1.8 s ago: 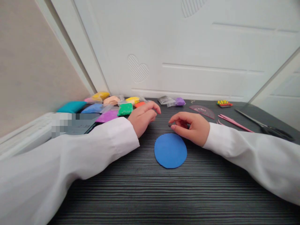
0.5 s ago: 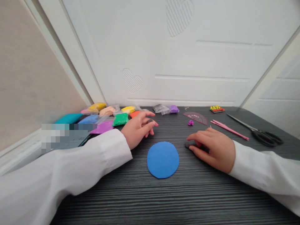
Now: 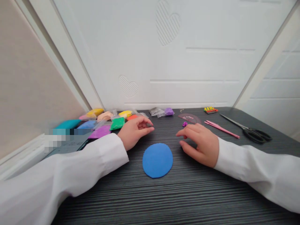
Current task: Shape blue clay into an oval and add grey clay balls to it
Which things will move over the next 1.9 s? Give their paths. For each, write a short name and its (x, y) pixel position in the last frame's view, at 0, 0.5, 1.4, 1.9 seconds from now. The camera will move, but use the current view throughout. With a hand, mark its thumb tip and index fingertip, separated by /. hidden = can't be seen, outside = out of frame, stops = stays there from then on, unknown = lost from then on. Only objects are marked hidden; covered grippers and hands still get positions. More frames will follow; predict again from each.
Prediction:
grey clay lump: (147, 125) (161, 117) (167, 125) (159, 117)
left hand: (155, 129)/(152, 125) (166, 124)/(163, 118) (167, 128)/(167, 132) (162, 119)/(162, 122)
right hand: (181, 142)/(176, 137) (169, 124)/(165, 120) (169, 129)/(165, 128) (174, 122)/(174, 121)

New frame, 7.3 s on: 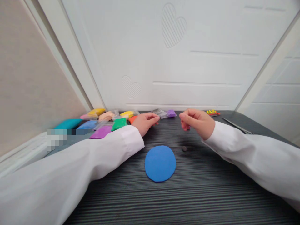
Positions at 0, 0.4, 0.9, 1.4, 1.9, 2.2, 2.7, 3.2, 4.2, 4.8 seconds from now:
grey clay ball: (180, 116) (195, 125) (195, 164) (194, 167) (193, 167) (192, 168) (192, 166) (192, 166) (194, 168) hidden
right hand: (178, 114)/(182, 122) (196, 132)/(190, 128) (198, 167)/(189, 164) (195, 173)/(188, 165) (196, 173)/(187, 164) (196, 171)/(187, 164) (197, 169)/(188, 166) (197, 169)/(188, 165) (196, 173)/(195, 169) (196, 169)/(206, 173)

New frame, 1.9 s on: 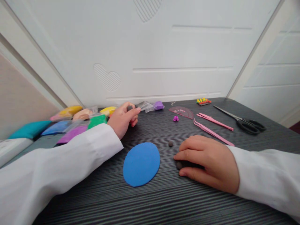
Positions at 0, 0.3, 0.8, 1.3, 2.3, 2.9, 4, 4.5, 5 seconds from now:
grey clay lump: (130, 108) (130, 107) (134, 110) (134, 112) (133, 112) (133, 113) (136, 114) (137, 115) (129, 124)
left hand: (141, 109)/(134, 113) (140, 108)/(136, 113) (142, 111)/(144, 105) (146, 112)/(142, 118) (145, 116)/(137, 118) (145, 116)/(137, 118) (147, 117)/(140, 120) (148, 118)/(141, 122) (142, 126)/(134, 130)
right hand: (181, 172)/(173, 162) (181, 170)/(173, 161) (182, 167)/(173, 164) (182, 167)/(173, 163) (181, 172)/(181, 167) (182, 167)/(193, 169) (173, 142)/(168, 140) (169, 145)/(166, 145) (170, 145)/(169, 142)

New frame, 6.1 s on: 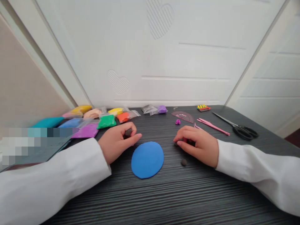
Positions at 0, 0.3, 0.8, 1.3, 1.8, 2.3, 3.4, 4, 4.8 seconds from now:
small grey clay ball: (176, 144) (176, 144) (176, 144) (176, 144) (176, 144) (176, 144) (174, 146) (177, 150) (177, 144)
grey clay ball: (184, 162) (184, 162) (184, 164) (185, 154) (184, 165) (181, 168) stops
grey clay lump: (128, 132) (125, 135) (125, 137) (125, 137) stops
left hand: (143, 135)/(132, 139) (141, 137)/(128, 143) stops
right hand: (180, 143)/(175, 143) (184, 157)/(181, 157) (184, 167)/(183, 165) (187, 156)/(179, 156) (184, 170)/(176, 165) (185, 163)/(173, 142) (185, 166)/(174, 147) (187, 162)/(176, 147) (188, 150)/(177, 141)

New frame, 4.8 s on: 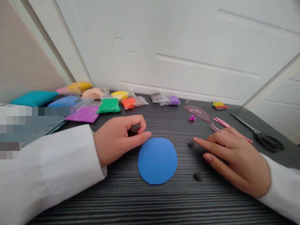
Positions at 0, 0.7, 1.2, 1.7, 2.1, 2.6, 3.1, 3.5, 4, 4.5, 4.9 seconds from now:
small grey clay ball: (191, 144) (191, 146) (188, 144) (193, 151) (192, 153) (194, 149) (191, 161) (188, 151) (195, 163) (193, 156) (192, 155)
grey clay lump: (135, 128) (139, 125) (142, 122) (144, 124) stops
left hand: (152, 134)/(137, 138) (144, 120)/(135, 134) (151, 126)/(149, 116) (152, 129)/(149, 119) (152, 129)/(150, 120) (151, 129)/(149, 122) stops
right hand: (207, 154)/(193, 141) (196, 151)/(186, 145) (202, 157)/(186, 144) (208, 158)/(188, 147) (209, 157)/(189, 149) (210, 162)/(192, 150) (216, 163)/(192, 156) (214, 161)/(190, 153) (215, 164)/(192, 158) (212, 160)/(190, 154) (211, 158)/(191, 150)

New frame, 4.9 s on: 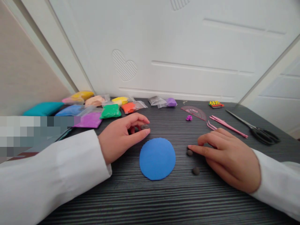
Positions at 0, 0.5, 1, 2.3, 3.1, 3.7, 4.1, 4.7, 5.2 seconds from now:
right hand: (208, 154)/(188, 148) (210, 157)/(191, 152) (206, 158)/(188, 151) (210, 156)/(191, 149) (210, 155)/(192, 150) (210, 157)/(190, 152) (211, 158)/(190, 154) (211, 154)/(191, 146) (209, 159)/(190, 153)

